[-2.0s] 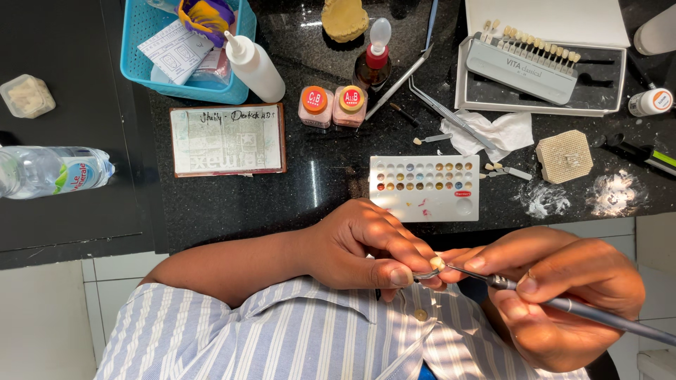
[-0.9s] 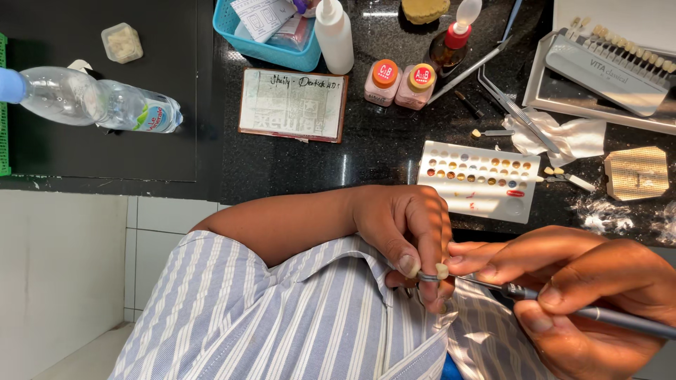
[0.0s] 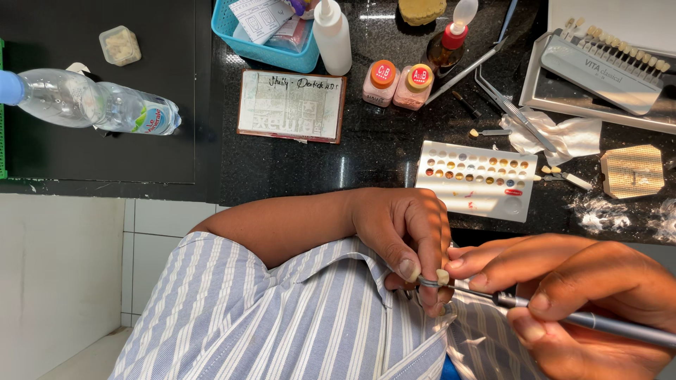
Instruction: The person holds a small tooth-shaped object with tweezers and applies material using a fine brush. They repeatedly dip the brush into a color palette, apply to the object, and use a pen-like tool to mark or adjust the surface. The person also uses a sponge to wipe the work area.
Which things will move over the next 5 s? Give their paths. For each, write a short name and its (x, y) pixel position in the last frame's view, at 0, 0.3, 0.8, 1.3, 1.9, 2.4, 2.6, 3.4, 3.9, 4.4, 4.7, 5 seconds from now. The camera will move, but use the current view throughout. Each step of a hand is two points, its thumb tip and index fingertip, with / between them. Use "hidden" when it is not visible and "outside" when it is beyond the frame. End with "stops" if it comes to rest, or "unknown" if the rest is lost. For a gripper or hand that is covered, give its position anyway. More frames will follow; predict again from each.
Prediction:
fine brush with dark grey handle: (586, 320) (587, 324) (583, 324) (584, 321) (532, 175) (510, 115) (503, 110) (507, 118) stops
steel locking forceps with ring handles: (421, 284) (422, 286) (420, 288) (419, 290) (421, 238) (429, 187) (435, 182) (452, 195) (478, 216) (511, 238) (507, 233) (504, 232)
small ivory tooth crown: (443, 278) (441, 279) (440, 282) (439, 284) (435, 210) (436, 140) (443, 135) (464, 167) (494, 196) (530, 221) (521, 218) (519, 217)
angled steel tweezers: (514, 113) (514, 113) (514, 113) (514, 113) (514, 113) (514, 113) (514, 113) outside (624, 229) (564, 256) (551, 249) (546, 251)
left hand: (414, 271)/(425, 284) (413, 274)/(424, 286) (411, 277)/(422, 290) (410, 277)/(422, 294) (414, 235)/(432, 246) (418, 175)/(443, 176) (423, 171)/(448, 171) (443, 194)/(463, 199) (467, 216)/(486, 222) (496, 237)/(517, 240) (491, 232)/(513, 234) (489, 231)/(509, 236)
right hand: (521, 312)/(535, 296) (518, 310)/(538, 296) (520, 313)/(539, 297) (525, 306)/(543, 292) (594, 158)/(594, 166) (514, 115)/(531, 114) (499, 114)/(511, 110) outside outside/(646, 255) (578, 278)/(579, 254) (557, 271)/(555, 248) (554, 272)/(548, 248)

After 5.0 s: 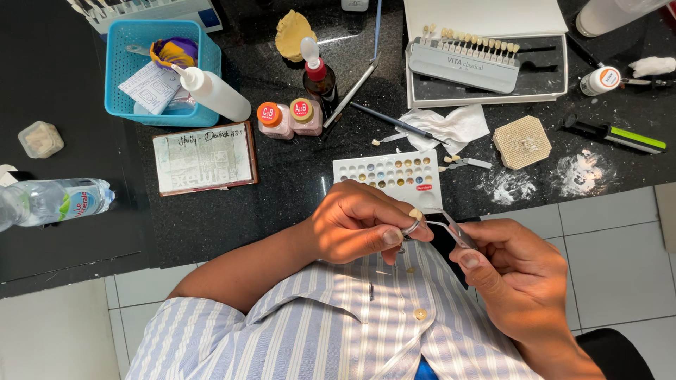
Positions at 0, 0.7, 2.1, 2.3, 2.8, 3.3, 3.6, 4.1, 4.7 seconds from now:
steel locking forceps with ring handles: (408, 230) (408, 232) (410, 232) (409, 231) (411, 229) (396, 214) (375, 202) (330, 187) (326, 186)
small ivory tooth crown: (416, 213) (416, 216) (417, 214) (418, 213) (423, 209) (414, 179) (445, 156) (544, 144) (529, 143)
angled steel tweezers: (462, 234) (457, 238) (455, 237) (455, 236) (456, 230) (443, 204) (468, 185) (555, 181) (546, 180)
left hand: (395, 233)/(413, 233) (392, 234)/(412, 227) (394, 235)/(414, 228) (398, 241)/(418, 230) (399, 239)/(417, 225) (389, 225)/(406, 204) (374, 206)/(388, 192) (329, 193)/(337, 176) (327, 190)/(335, 174)
right hand: (468, 254)/(463, 231) (463, 254)/(456, 233) (461, 250)/(456, 235) (462, 249)/(457, 236) (463, 244)/(458, 232) (449, 218)/(443, 205) (478, 203)/(476, 193) (556, 194)/(561, 192) (539, 187)/(547, 183)

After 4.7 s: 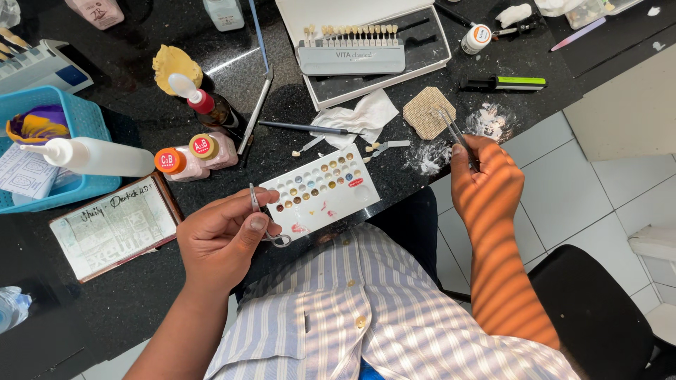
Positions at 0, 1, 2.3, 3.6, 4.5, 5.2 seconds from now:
fine brush with dark grey handle: (309, 128) (309, 128) (309, 128) (309, 128) (297, 109) (329, 103)
steel locking forceps with ring handles: (258, 214) (263, 215) (263, 215) (303, 244) (216, 225) (227, 240)
angled steel tweezers: (462, 140) (460, 140) (460, 142) (485, 121) stops
left hand: (260, 218)/(264, 199) (263, 221)/(267, 206) (263, 222)/(270, 207) (303, 235)/(310, 216) (218, 212)/(218, 192) (224, 232)/(228, 214)
right hand: (459, 149)/(465, 142) (461, 147)/(466, 143) (457, 150)/(466, 145) (442, 188)/(460, 181) (309, 97)/(310, 82) (348, 96)/(359, 93)

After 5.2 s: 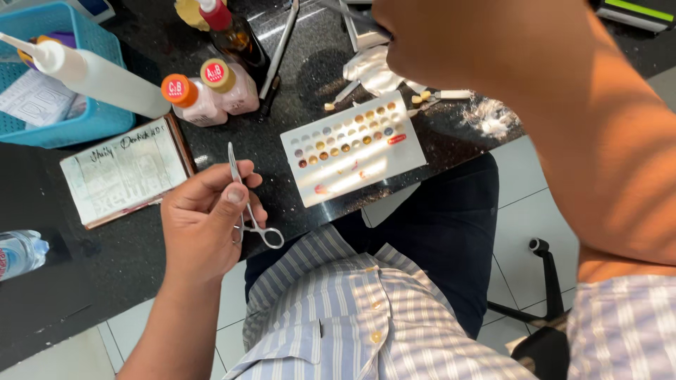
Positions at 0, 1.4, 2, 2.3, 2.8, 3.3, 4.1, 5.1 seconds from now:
fine brush with dark grey handle: (372, 23) (531, 133) (502, 129) (497, 129) (505, 125) (607, 132) (548, 128) (545, 130)
steel locking forceps with ring handles: (241, 197) (235, 200) (237, 200) (237, 201) (235, 202) (220, 201) (206, 210) (205, 210)
left hand: (238, 188)/(245, 169) (234, 199)/(240, 178) (237, 199)/(243, 178) (237, 199)/(243, 181) (233, 202)/(241, 185) (212, 193)/(219, 183) (193, 199)/(202, 198) (192, 202)/(200, 201)
right hand: (396, 23)/(410, 19) (472, 125)/(474, 132) (446, 119)/(447, 121) (443, 118)/(446, 121) (453, 116)/(453, 122) (574, 104)/(593, 106) (516, 99)/(530, 102) (513, 100)/(527, 105)

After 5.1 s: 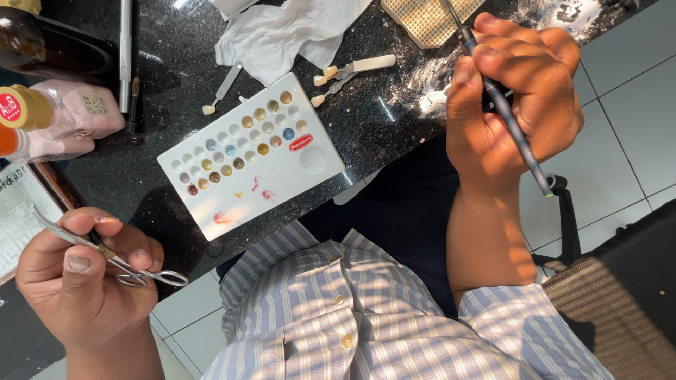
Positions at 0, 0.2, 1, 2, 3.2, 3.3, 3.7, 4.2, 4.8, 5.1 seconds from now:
fine brush with dark grey handle: (502, 106) (499, 105) (490, 105) (491, 104) (417, 217) (421, 219) (402, 199) (413, 196) (648, 78) (606, 67)
steel locking forceps with ring handles: (106, 253) (102, 255) (100, 252) (103, 254) (137, 239) (134, 240) (135, 250) (139, 250) (117, 245) (105, 257)
left hand: (83, 251)/(97, 245) (78, 256)/(90, 244) (79, 249)/(89, 234) (79, 253)/(94, 241) (127, 237)/(131, 206) (126, 240)/(132, 207) (127, 250)/(139, 226) (131, 250)/(142, 227) (96, 244)/(103, 231) (74, 244)/(105, 234)
right hand: (460, 58)/(484, 61) (463, 59)/(483, 64) (456, 54)/(475, 71) (455, 56)/(477, 72) (357, 194)/(378, 175) (358, 190)/(380, 183) (344, 171)/(362, 163) (356, 172)/(377, 166) (579, 18)/(636, 29) (529, 22)/(578, 20)

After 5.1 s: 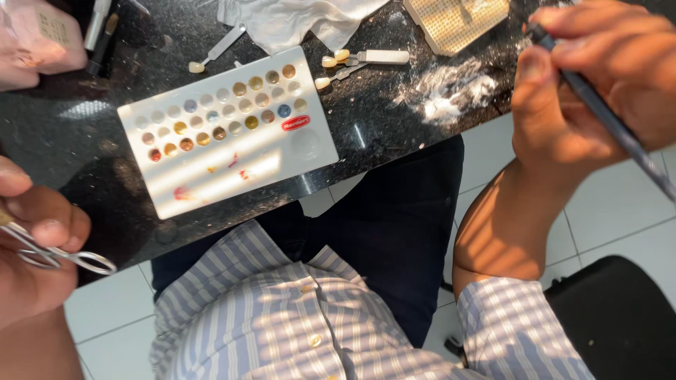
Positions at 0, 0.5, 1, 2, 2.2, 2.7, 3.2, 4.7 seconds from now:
fine brush with dark grey handle: (597, 106) (574, 82) (561, 90) (562, 94) (562, 94) (563, 95) (558, 97) (270, 32)
steel locking forceps with ring handles: (13, 227) (63, 268) (61, 271) (63, 267) (62, 265) (70, 265) (71, 265) (96, 157)
left hand: outside/(20, 198) (70, 209)/(63, 203) (60, 214)/(57, 207) (61, 207)/(64, 198) (62, 205)/(64, 195) (67, 198)/(74, 184) (65, 197)/(74, 182) (95, 142)/(74, 111)
right hand: (532, 53)/(578, 58) (511, 54)/(538, 40) (498, 57)/(522, 45) (498, 57)/(522, 45) (499, 57)/(523, 44) (498, 56)/(524, 45) (490, 53)/(518, 51) (261, 18)/(234, 19)

